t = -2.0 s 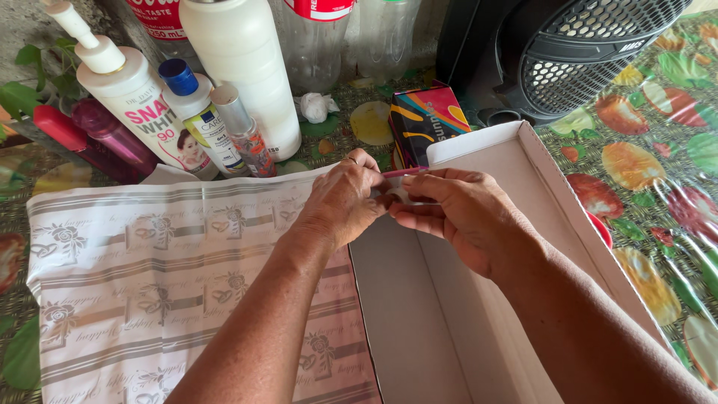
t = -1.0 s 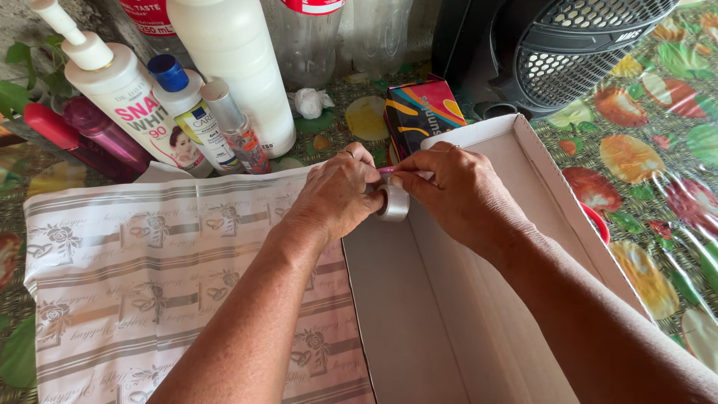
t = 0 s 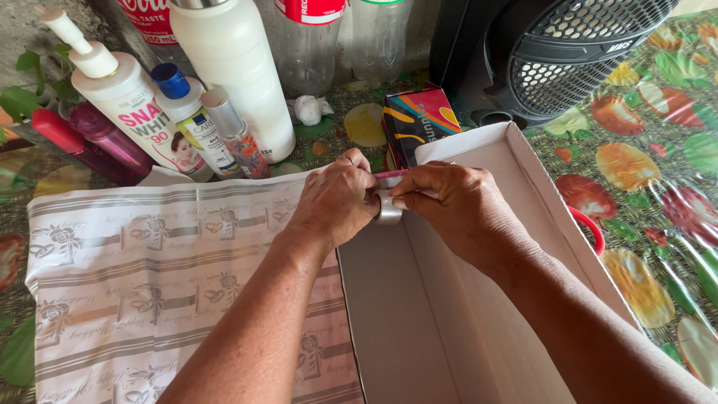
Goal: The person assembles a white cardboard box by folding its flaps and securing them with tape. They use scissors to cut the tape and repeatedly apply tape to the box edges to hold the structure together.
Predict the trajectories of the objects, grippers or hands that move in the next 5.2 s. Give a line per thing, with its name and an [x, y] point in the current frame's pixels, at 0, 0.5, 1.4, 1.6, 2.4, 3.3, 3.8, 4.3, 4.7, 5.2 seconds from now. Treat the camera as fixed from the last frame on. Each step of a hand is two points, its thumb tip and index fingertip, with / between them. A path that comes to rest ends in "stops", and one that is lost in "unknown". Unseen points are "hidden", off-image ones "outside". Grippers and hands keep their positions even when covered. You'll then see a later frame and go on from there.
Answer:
roll of clear tape: [388, 208] [392, 208] [383, 225] [382, 233] [383, 211] [383, 210] [385, 204] stops
white cardboard box: [478, 281] [480, 282] [484, 275] [486, 275] [485, 265] stops
left hand: [375, 200]/[376, 197] [377, 210]/[376, 197] [359, 190]/[361, 174] [362, 191]/[372, 179] [368, 185]/[371, 181] [368, 191]/[374, 177] [372, 193]/[375, 177] [365, 191]/[375, 180] [367, 193]/[371, 178] [365, 192]/[369, 173]
right hand: [403, 201]/[400, 195] [402, 200]/[406, 191] [384, 212]/[385, 202] [379, 213]/[383, 203] [384, 195]/[382, 183] [383, 195]/[382, 181] [382, 174]/[381, 166] [385, 179]/[383, 167] [383, 171]/[384, 166] [382, 165]/[382, 166]

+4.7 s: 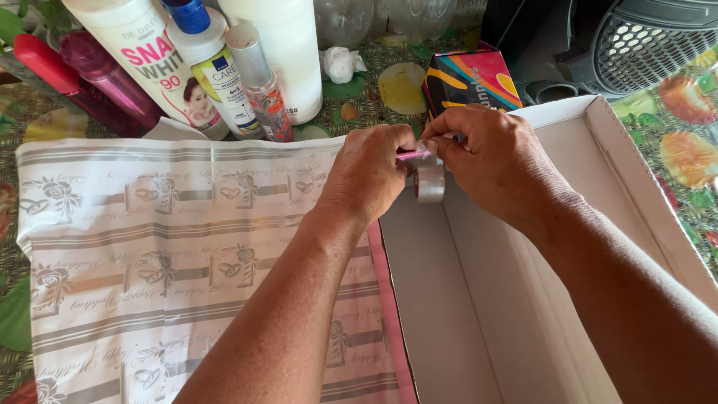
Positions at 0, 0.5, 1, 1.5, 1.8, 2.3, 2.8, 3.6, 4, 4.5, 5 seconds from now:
roll of clear tape: [430, 183] [429, 183] [430, 182] [432, 184] [429, 180] [428, 182] [432, 181] [430, 196] [424, 200] [420, 196] [416, 197]
left hand: [404, 169]/[411, 152] [401, 167]/[409, 146] [396, 170]/[406, 125] [398, 168]/[417, 147] [401, 163]/[415, 146] [413, 167]/[418, 156] [410, 171]/[418, 157] [409, 175]/[416, 156] [409, 177]/[417, 157] [403, 163]/[420, 153] [402, 164]/[422, 152]
right hand: [430, 145]/[431, 139] [429, 138]/[426, 139] [426, 138]/[422, 140] [426, 139]/[422, 117] [435, 123]/[452, 118] [400, 191]/[452, 156] [411, 187]/[440, 171] [407, 196]/[424, 198] [425, 191]/[422, 185] [427, 174]/[419, 174] [425, 169]/[421, 182]

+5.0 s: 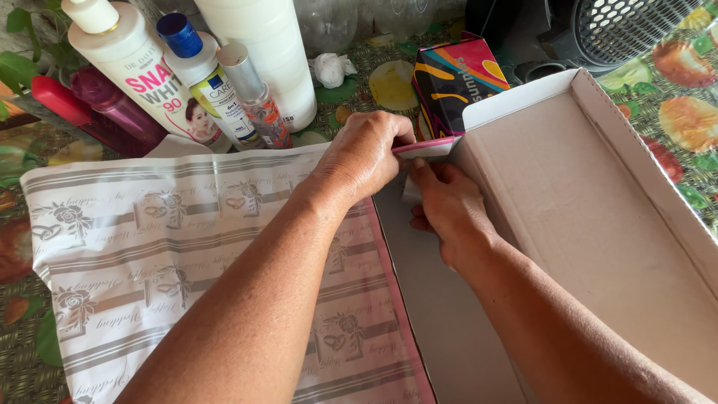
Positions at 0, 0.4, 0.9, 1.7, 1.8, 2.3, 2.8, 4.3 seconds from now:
left hand: [393, 158]/[411, 144] [392, 159]/[410, 141] [395, 160]/[411, 144] [409, 180]/[415, 154] [413, 178]/[412, 156] [402, 155]/[412, 145] [424, 164]/[410, 145] [443, 156]/[426, 151]
right hand: [417, 161]/[415, 174] [399, 175]/[408, 172] [406, 169]/[410, 180] [411, 172]/[412, 179] [412, 172]/[413, 183] [409, 177]/[419, 182] [405, 182]/[410, 184] [411, 179]/[412, 187]

